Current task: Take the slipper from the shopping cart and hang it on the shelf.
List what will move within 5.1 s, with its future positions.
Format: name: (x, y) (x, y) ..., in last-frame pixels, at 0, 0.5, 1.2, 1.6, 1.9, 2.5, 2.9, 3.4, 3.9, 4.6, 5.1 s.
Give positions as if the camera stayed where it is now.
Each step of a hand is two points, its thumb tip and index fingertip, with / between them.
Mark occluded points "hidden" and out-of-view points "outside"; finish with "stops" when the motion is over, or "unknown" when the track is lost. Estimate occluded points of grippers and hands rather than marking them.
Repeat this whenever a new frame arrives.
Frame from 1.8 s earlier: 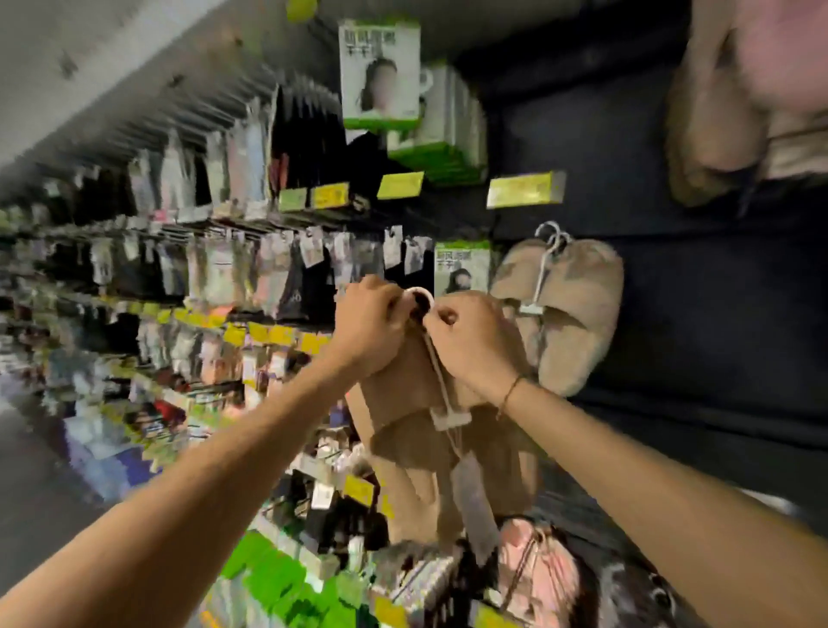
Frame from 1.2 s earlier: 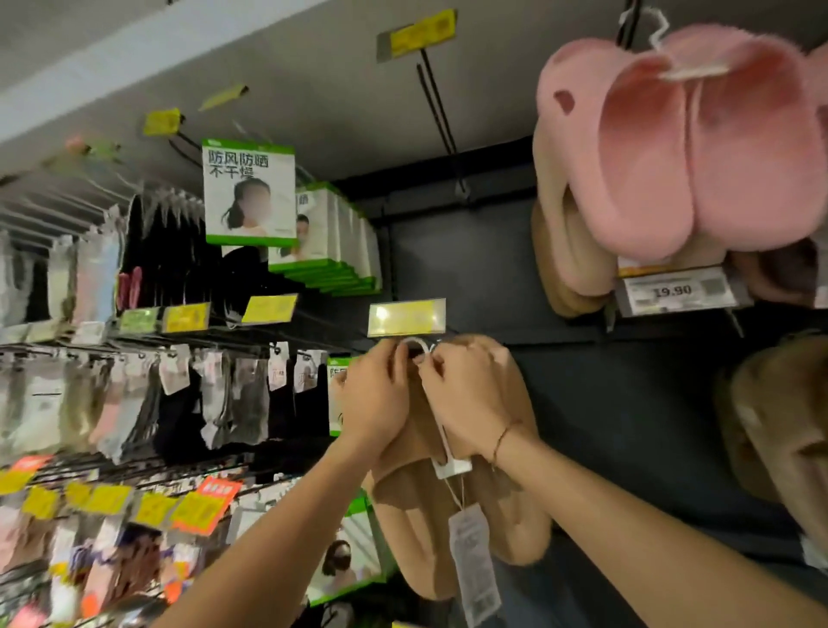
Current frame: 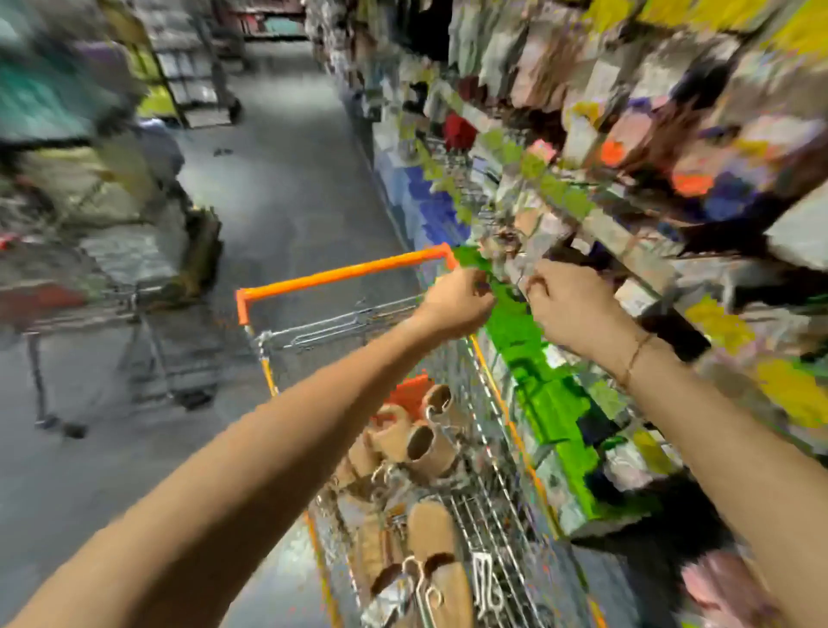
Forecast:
brown slipper pair on white hanger: (435, 436) (407, 427) (425, 420) (429, 434) (422, 442) (619, 86) hidden hidden outside hidden hidden
left hand: (490, 295)/(482, 310) (356, 435)/(356, 435) (416, 418)/(418, 419) (447, 422)/(444, 433) (441, 405)/(434, 418) outside unknown
right hand: (536, 287)/(535, 296) (419, 422)/(419, 422) (421, 427)/(414, 429) (447, 432)/(443, 435) (458, 414)/(452, 406) (778, 42)/(765, 69) unknown

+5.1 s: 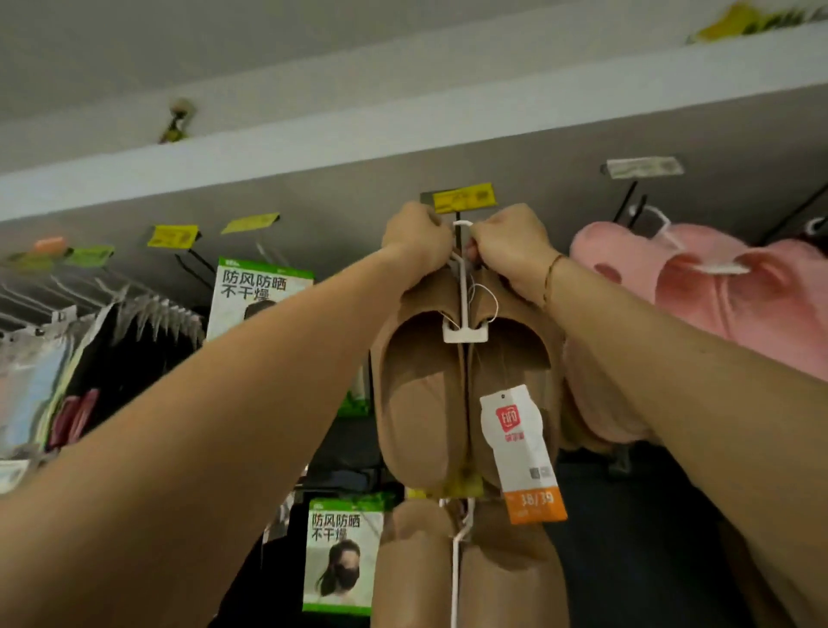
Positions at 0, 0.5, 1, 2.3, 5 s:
brown slipper pair on white hanger: (466, 378) (467, 348) (464, 350) (422, 409) hidden
left hand: (446, 223)/(448, 236) (442, 221)/(441, 237) (442, 218)/(442, 229) (242, 408)/(259, 429) unknown
right hand: (474, 232)/(465, 247) (464, 227)/(457, 238) (466, 225)/(467, 243) (239, 443)/(256, 462) unknown

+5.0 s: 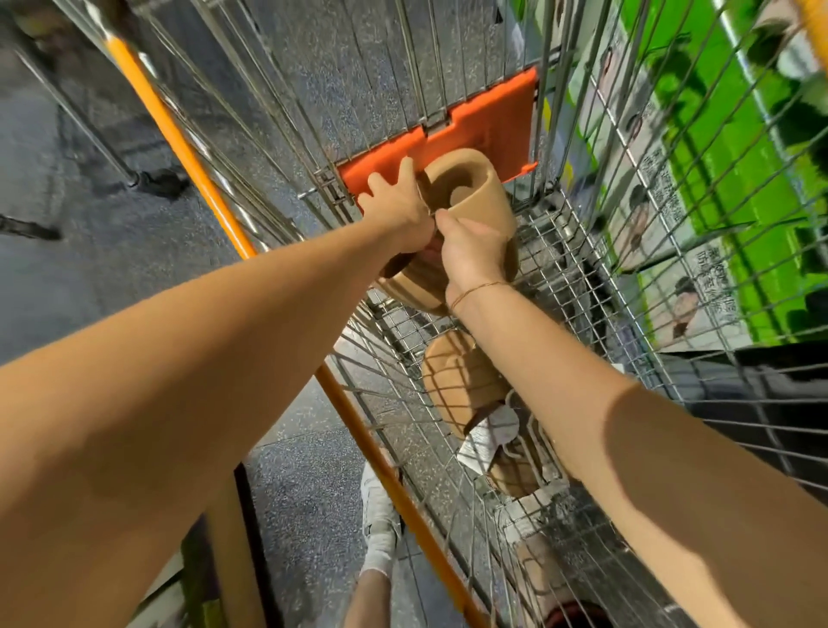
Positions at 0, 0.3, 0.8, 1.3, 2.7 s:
tan slipper pair on white hanger: (453, 233) (455, 228) (488, 65) hidden hidden
left hand: (428, 211)/(412, 164) (437, 203)/(431, 179) outside unknown
right hand: (438, 215)/(436, 227) (445, 196)/(440, 202) outside unknown

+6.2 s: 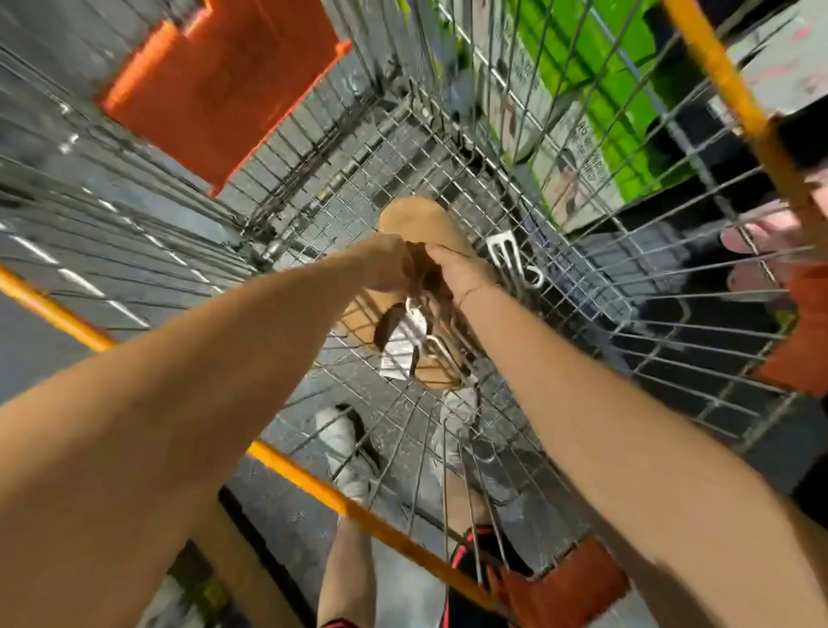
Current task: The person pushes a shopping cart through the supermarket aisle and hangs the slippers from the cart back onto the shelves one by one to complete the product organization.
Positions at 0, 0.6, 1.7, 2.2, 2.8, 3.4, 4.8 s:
tan slipper pair on white hanger: (411, 295) (407, 288) (511, 79) hidden hidden hidden hidden
left hand: (420, 293)/(406, 283) (395, 264)/(388, 264) (472, 64)/(485, 28) unknown
right hand: (417, 243)/(446, 263) (427, 261)/(432, 271) (492, 155)/(517, 189) unknown

